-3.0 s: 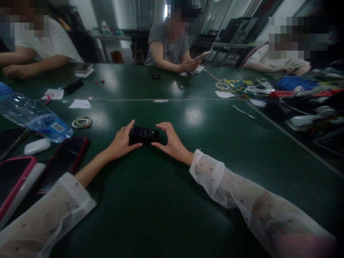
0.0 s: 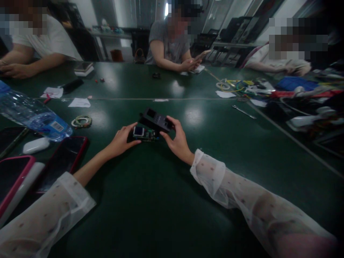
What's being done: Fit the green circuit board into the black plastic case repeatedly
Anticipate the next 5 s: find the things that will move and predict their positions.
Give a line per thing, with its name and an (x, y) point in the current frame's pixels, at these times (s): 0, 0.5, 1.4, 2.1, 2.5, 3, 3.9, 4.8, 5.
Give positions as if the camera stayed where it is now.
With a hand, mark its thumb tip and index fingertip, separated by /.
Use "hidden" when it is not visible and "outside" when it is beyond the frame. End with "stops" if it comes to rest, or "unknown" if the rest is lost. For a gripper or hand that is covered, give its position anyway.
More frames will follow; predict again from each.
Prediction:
black plastic case cover: (156, 121) (163, 122) (170, 124) (171, 124) (170, 126) (171, 123) (145, 134) stops
right hand: (163, 132)/(167, 117) (170, 134)/(172, 117) (179, 126)/(182, 117) (174, 131)/(177, 120) (173, 133)/(177, 120) (175, 131)/(179, 119) (154, 142)/(152, 127) stops

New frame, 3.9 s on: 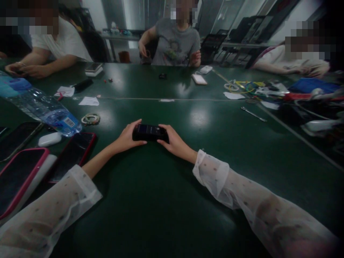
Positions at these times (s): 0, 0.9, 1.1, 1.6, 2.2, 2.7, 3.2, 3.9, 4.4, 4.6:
black plastic case cover: (151, 132) (151, 133) (152, 132) (154, 131) (158, 126) (170, 119) (170, 123) stops
left hand: (145, 142)/(142, 120) (146, 143)/(146, 124) (146, 143)/(145, 124) (146, 142)/(143, 125) (145, 141)/(144, 126) stops
right hand: (159, 141)/(158, 126) (159, 141)/(157, 127) (160, 141)/(158, 127) (160, 140)/(159, 125) (162, 136)/(164, 121) (171, 128)/(179, 116) (171, 130)/(178, 118) stops

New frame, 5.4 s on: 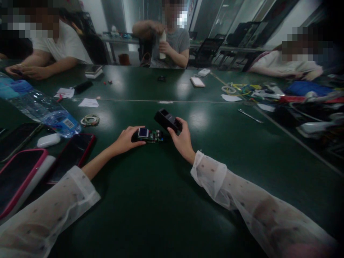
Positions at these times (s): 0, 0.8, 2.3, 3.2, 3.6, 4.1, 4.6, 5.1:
black plastic case cover: (168, 121) (155, 130) (149, 134) (151, 133) (151, 133) (151, 134) (153, 131) (166, 123)
right hand: (170, 128)/(176, 117) (161, 138)/(161, 123) (156, 145)/(156, 131) (157, 143)/(158, 126) (157, 143)/(158, 126) (157, 143)/(158, 127) (158, 141)/(160, 126) (168, 131)/(174, 120)

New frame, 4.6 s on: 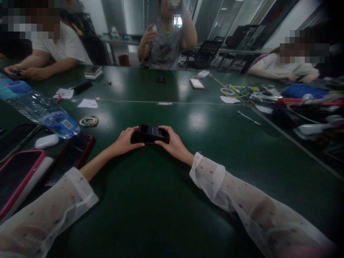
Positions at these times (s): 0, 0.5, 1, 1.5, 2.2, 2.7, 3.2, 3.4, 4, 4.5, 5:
black plastic case cover: (152, 133) (165, 124) (163, 128) (163, 128) (161, 122) (153, 129) (148, 134) (149, 134) (150, 135) (152, 133) (155, 128)
right hand: (157, 142)/(159, 128) (167, 132)/(173, 122) (166, 134)/(170, 123) (167, 135)/(171, 122) (165, 132)/(172, 119) (160, 139)/(162, 123) (156, 142)/(163, 121) (156, 142)/(163, 121) (157, 143)/(157, 128) (157, 143)/(158, 129) (159, 138)/(163, 124)

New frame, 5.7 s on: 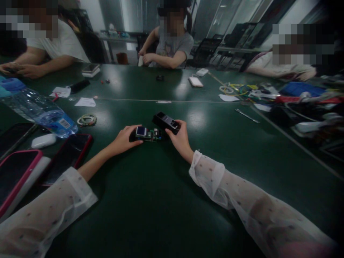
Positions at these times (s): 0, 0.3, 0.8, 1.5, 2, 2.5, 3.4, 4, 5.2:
black plastic case cover: (166, 123) (165, 125) (165, 124) (165, 124) (165, 124) (165, 124) (158, 123) (151, 129) (148, 133)
right hand: (168, 130)/(175, 121) (168, 132)/(174, 122) (167, 131)/(175, 120) (168, 132)/(173, 121) (168, 132)/(172, 121) (168, 132)/(173, 121) (163, 133)/(168, 119) (158, 139)/(159, 123) (156, 142)/(155, 126)

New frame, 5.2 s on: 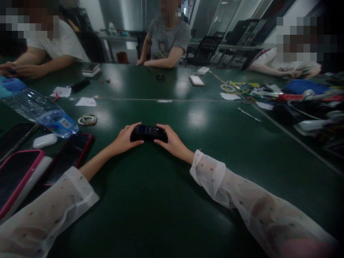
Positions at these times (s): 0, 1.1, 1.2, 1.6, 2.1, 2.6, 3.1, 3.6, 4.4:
black plastic case cover: (149, 132) (150, 131) (150, 131) (152, 131) (158, 122) (170, 119) (171, 122) stops
right hand: (157, 141)/(156, 125) (157, 141)/(157, 127) (157, 141)/(158, 127) (157, 140)/(158, 126) (162, 133)/(168, 118) (174, 128)/(179, 115) (173, 129)/(178, 119) stops

